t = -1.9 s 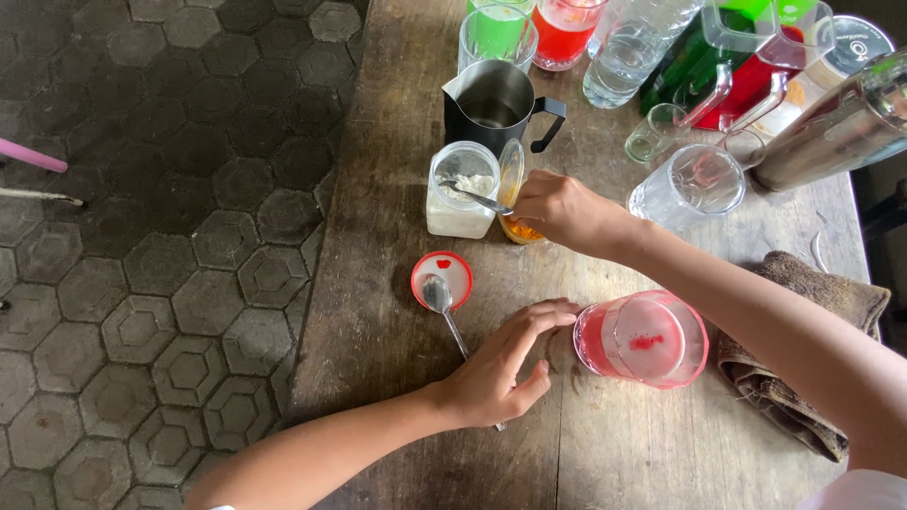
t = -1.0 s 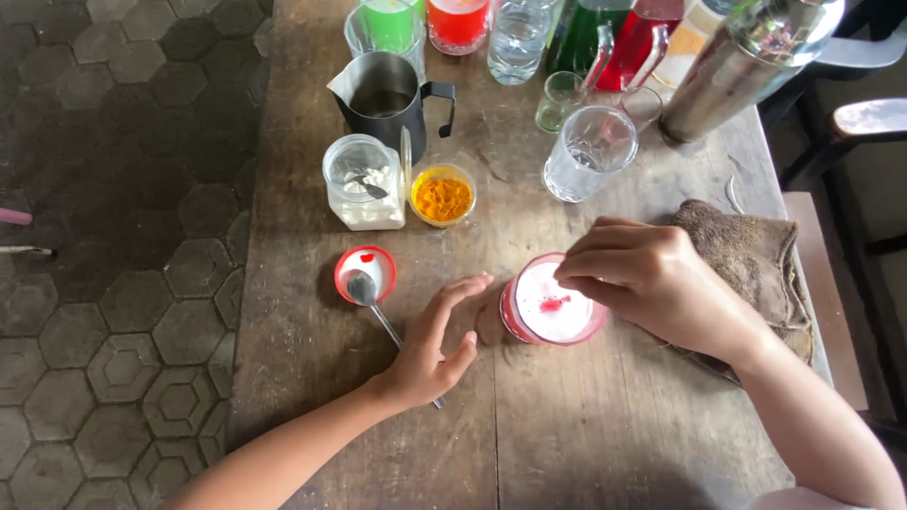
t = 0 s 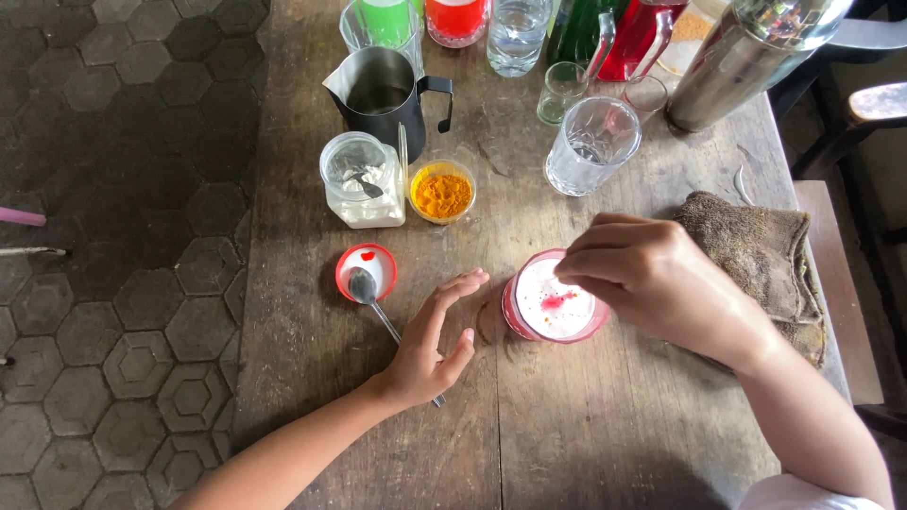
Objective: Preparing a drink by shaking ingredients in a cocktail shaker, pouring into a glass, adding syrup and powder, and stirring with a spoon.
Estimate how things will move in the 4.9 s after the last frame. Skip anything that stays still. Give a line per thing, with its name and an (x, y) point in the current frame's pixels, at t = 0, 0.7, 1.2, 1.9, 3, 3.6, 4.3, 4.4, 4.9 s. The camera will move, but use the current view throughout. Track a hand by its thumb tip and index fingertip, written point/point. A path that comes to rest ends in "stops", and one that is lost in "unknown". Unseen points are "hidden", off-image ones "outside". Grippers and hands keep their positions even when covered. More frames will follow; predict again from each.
right hand: (561, 282)/(560, 276) (586, 293)/(576, 278) (548, 288)/(548, 285) (601, 286)/(591, 292) (450, 185)/(462, 200) (448, 190)/(463, 193) (448, 198)/(437, 192) (449, 179)/(469, 187) (477, 190)/(453, 177)

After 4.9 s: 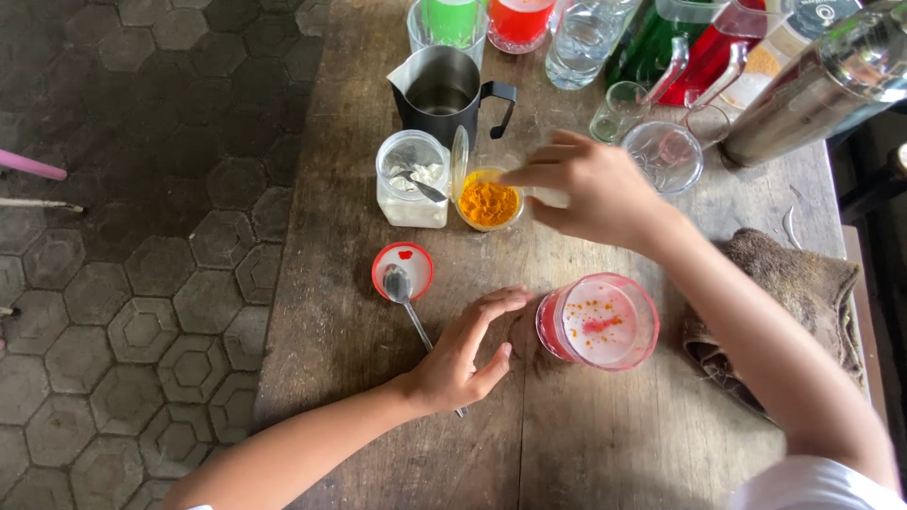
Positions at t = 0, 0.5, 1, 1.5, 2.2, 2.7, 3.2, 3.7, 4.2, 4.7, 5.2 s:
glass of pink foamy drink: (597, 322) (597, 322) (597, 322) (597, 322) (597, 322) (597, 322) (602, 317) (602, 319) (594, 297) (582, 252) (572, 214)
folded brown towel: (777, 312) (777, 312) (773, 328) (737, 323) (730, 318) (755, 323) stops
left hand: (508, 341)/(526, 302) (513, 344)/(527, 304) (513, 344)/(527, 304) (517, 345)/(530, 303) (518, 343)/(527, 305) (520, 345)/(532, 307) (524, 348)/(541, 300) (520, 360)/(536, 311) (515, 360)/(533, 312) (516, 369)/(533, 322) (504, 360)/(514, 305)
right hand: (530, 201)/(508, 185) (868, 340)/(861, 319) (853, 317)/(832, 294) (766, 322)/(774, 311) (767, 311)/(782, 334) (791, 337)/(817, 289) (569, 370)/(644, 261) (573, 361)/(619, 279) (562, 337)/(614, 258) (547, 288)/(612, 219) (531, 241)/(607, 183)

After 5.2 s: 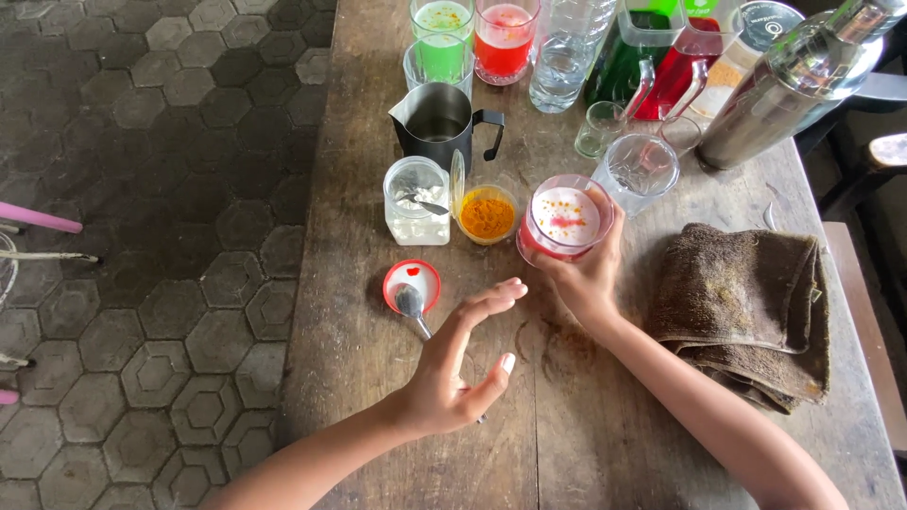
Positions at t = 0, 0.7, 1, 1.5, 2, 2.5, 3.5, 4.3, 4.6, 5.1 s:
glass of pink foamy drink: (563, 222) (554, 174) (552, 165) (545, 136) (533, 117) (519, 97) (503, 63) stops
empty clear patterned glass: (438, 69) (438, 69) (438, 69) (438, 69) (438, 69) (438, 69) (438, 69) (436, 69) (437, 62) outside
left hand: (509, 356)/(514, 303) (550, 340)/(564, 288) (546, 336)/(560, 286) (539, 347)/(553, 297) (538, 347)/(554, 303) (538, 348)/(553, 305) (358, 62)/(356, 45) (402, 56)/(409, 71) (390, 44)/(400, 61) outside
right hand: (527, 251)/(592, 193) (517, 210)/(586, 158) (514, 200)/(583, 151) (508, 174)/(578, 125) (499, 160)/(564, 105) (495, 145)/(551, 103) (512, 117)/(528, 124) (469, 101)/(447, 97) (455, 88)/(439, 80) (485, 16)/(478, 32)

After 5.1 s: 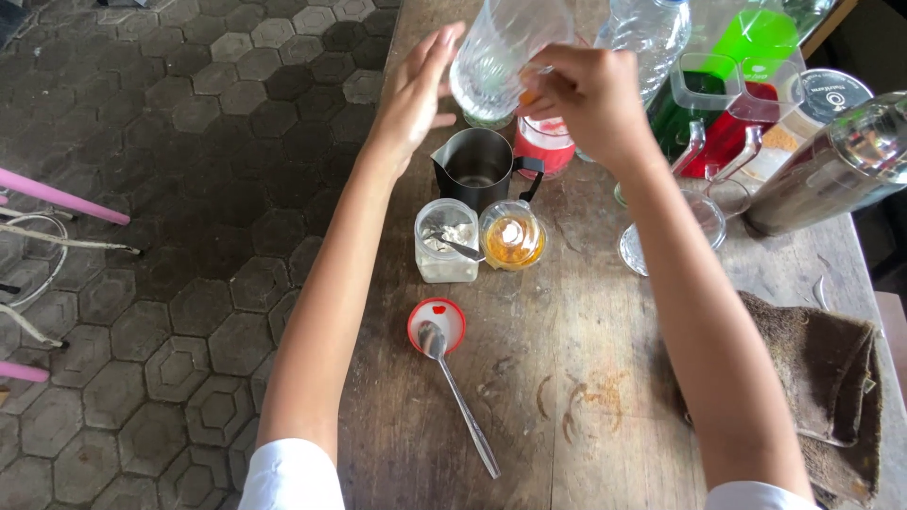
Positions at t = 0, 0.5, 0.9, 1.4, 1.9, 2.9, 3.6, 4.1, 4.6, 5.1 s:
glass of pink foamy drink: (544, 143) (544, 143) (544, 143) (544, 143) (544, 137) (489, 121) (483, 115) stops
empty clear patterned glass: (507, 57) (623, 166) (594, 202) (587, 207) (587, 207) (587, 207) (587, 207) (575, 187) (549, 147) (541, 133)
left hand: (442, 39)/(460, 22) (567, 107)/(570, 89) (534, 100)/(530, 87) (510, 101)/(502, 120) (494, 102)/(500, 101) (459, 102)/(447, 104) (441, 80)/(433, 114) (417, 133)/(434, 132) (423, 134)/(453, 137) (422, 138)/(451, 141)
right hand: (538, 73)/(530, 88) (651, 189)/(639, 198) (604, 218)/(602, 235) (636, 124)/(624, 142) (600, 117)/(600, 132) (534, 119)/(542, 130) (590, 146)/(586, 126) (569, 218)/(583, 133) (557, 177)/(555, 101) (544, 161)/(550, 78)

